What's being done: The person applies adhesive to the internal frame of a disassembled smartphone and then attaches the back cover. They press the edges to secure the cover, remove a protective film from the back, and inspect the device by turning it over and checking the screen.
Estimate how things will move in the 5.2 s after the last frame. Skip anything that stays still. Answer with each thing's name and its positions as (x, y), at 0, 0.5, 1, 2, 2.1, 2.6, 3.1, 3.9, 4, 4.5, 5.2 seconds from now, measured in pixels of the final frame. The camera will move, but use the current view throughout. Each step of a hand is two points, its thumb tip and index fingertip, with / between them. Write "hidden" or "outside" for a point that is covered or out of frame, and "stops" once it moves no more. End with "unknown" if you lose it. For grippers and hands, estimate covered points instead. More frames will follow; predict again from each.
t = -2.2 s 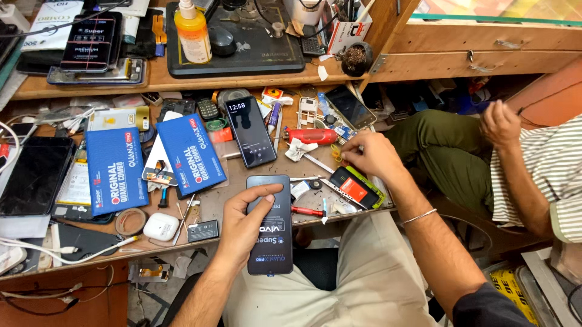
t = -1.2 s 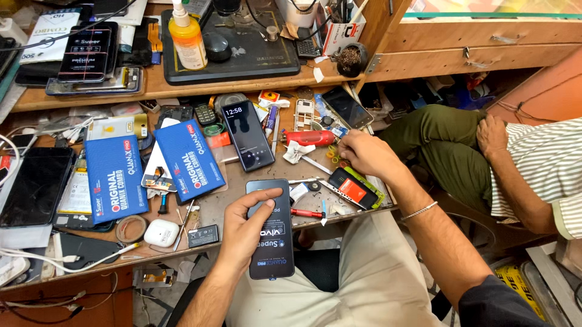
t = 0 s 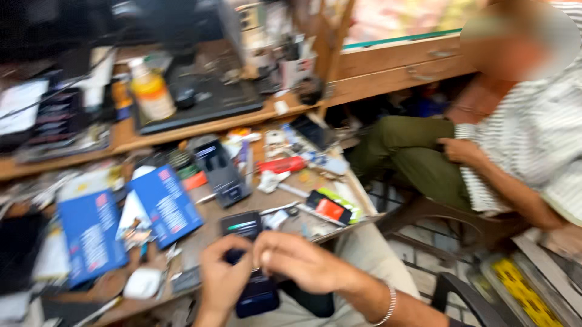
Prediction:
dark smartphone with printed screen film: (249, 265) (233, 279) (237, 255) (216, 262) (218, 262) (260, 262) (268, 268) (284, 289) (274, 278) (243, 268) (215, 257)
yellow rubber band: (257, 267) (247, 232) (266, 241) (230, 244) hidden hidden hidden hidden hidden (244, 311) hidden
yellow-green rubber band: hidden hidden hidden hidden hidden hidden hidden hidden hidden (299, 188) (224, 250)
left hand: (253, 251)/(251, 251) (236, 255)/(200, 210) (235, 257)/(234, 244) (211, 266)/(202, 249) (217, 268)/(201, 249) (256, 280)/(257, 244) (254, 277)/(246, 248) (282, 276)/(288, 275) (271, 265)/(281, 260) (241, 254)/(242, 232) (224, 250)/(222, 247)
right hand: (266, 257)/(261, 267) (264, 245)/(256, 227) (266, 263)/(268, 223) (298, 221)/(272, 223) (283, 229)/(266, 224) (278, 258)/(267, 248) (288, 246)/(290, 226) (300, 233)/(292, 228) (306, 200)/(307, 193) (305, 192)/(304, 188) (231, 264)/(239, 262)

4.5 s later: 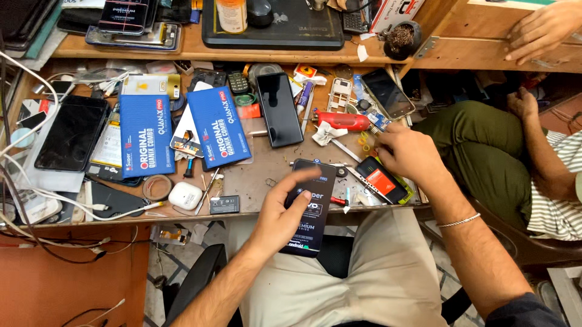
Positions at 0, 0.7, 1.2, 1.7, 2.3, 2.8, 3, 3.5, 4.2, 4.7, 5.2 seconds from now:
dark smartphone with printed screen film: (306, 208) (283, 188) (296, 209) (317, 198) (287, 200) (314, 199) (322, 202) (287, 207) (281, 200) (285, 204) (289, 195)
yellow rubber band: (300, 247) hidden hidden hidden hidden hidden hidden (294, 251) (287, 241) (289, 244) (284, 242)
yellow-green rubber band: (374, 145) (298, 185) (326, 195) (309, 188) (288, 181) (315, 193) (304, 186) (281, 170) (276, 165) (279, 168) (288, 171)
pink rubber band: hidden hidden hidden hidden hidden hidden hidden hidden (365, 152) (348, 179) (309, 200)
left hand: (309, 194)/(313, 172) (294, 185)/(292, 181) (302, 198)/(292, 162) (313, 210)/(306, 199) (283, 193)/(276, 177) (301, 211)/(307, 169) (311, 214)/(307, 168) (285, 186)/(264, 158) (288, 193)/(290, 181) (302, 201)/(299, 186) (302, 203)/(297, 197)
right hand: (380, 152)/(380, 147) (307, 201)/(315, 202) (338, 211)/(333, 185) (321, 240)/(316, 180) (409, 160)/(376, 166) (322, 202)/(308, 187) (319, 209)/(312, 195) (362, 179)/(363, 171) (373, 155)/(372, 154) (355, 179)/(356, 172) (320, 217)/(322, 217)

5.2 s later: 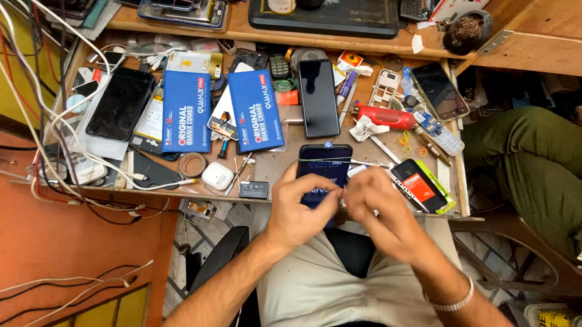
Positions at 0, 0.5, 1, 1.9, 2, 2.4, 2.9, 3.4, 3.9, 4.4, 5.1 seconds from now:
dark smartphone with printed screen film: (323, 184) (302, 185) (312, 172) (355, 134) (355, 136) (377, 143) (394, 159) (398, 169) (360, 152) (355, 153) (374, 160)
yellow rubber band: (314, 231) (309, 229) (329, 177) (364, 89) (363, 92) (393, 124) (388, 118) (383, 112) (378, 107) (373, 107) (369, 112)
yellow-green rubber band: (325, 160) (299, 155) (275, 142) (349, 177) (350, 179) hidden hidden hidden (344, 198) (341, 201) (379, 203)
pink rubber band: (344, 192) (350, 194) (347, 173) (368, 136) (372, 144) (389, 143) (381, 139) (374, 135) (367, 132) (360, 136) (371, 138)
left hand: (336, 194)/(332, 187) (322, 188)/(313, 179) (309, 172)/(237, 131) (357, 129)/(359, 123) (355, 131)/(357, 124) (370, 157)/(358, 117) (357, 170)/(398, 147) (365, 181)/(409, 145) (359, 150)/(343, 124) (353, 153)/(336, 126) (350, 139)/(352, 135)
right hand: (355, 211)/(356, 212) (399, 216)/(405, 218) (328, 200)/(345, 154) (404, 161)/(419, 171) (461, 186)/(444, 199) (467, 135)/(448, 120) (406, 167)/(399, 139) (399, 182)/(411, 158) (402, 156)/(411, 147) (390, 157)/(392, 149) (383, 151)/(362, 133)

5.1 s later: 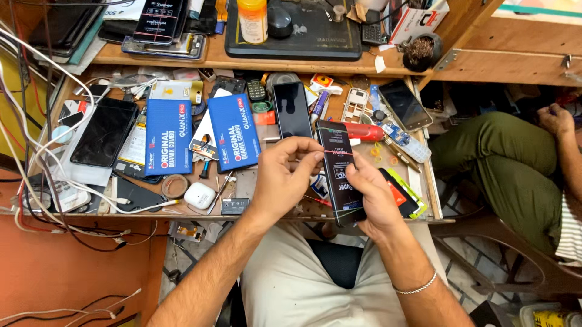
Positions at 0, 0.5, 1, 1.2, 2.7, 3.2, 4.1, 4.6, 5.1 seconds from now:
dark smartphone with printed screen film: (342, 173) (345, 171) (331, 164) (334, 172) (351, 167) (363, 169) (328, 181) (315, 178) (320, 183)
yellow rubber band: (334, 130) (338, 129) (328, 123) (338, 127) (371, 134) (408, 154) (356, 212) (318, 217) (321, 221)
yellow-green rubber band: (349, 212) (354, 207) (336, 204) (332, 210) (335, 207) (324, 186) (306, 152) (311, 144) (320, 149)
pink rubber band: (337, 153) (342, 158) (331, 154) (336, 158) (348, 169) (367, 169) (332, 184) (322, 185) hidden
left hand: (318, 154)/(320, 151) (323, 164)/(328, 162) (332, 167)/(329, 149) (332, 168)/(339, 158) (349, 185)/(343, 162) (342, 178)/(346, 164) (295, 161)/(304, 147) (318, 165)/(290, 128) (336, 178)/(335, 167)
right hand: (347, 163)/(330, 149) (350, 161)/(336, 149) (354, 162)/(348, 138) (362, 163)/(361, 142) (363, 176)/(361, 163) (376, 177)/(371, 156) (346, 206)/(344, 191) (384, 169)/(382, 164) (380, 164)/(379, 163)

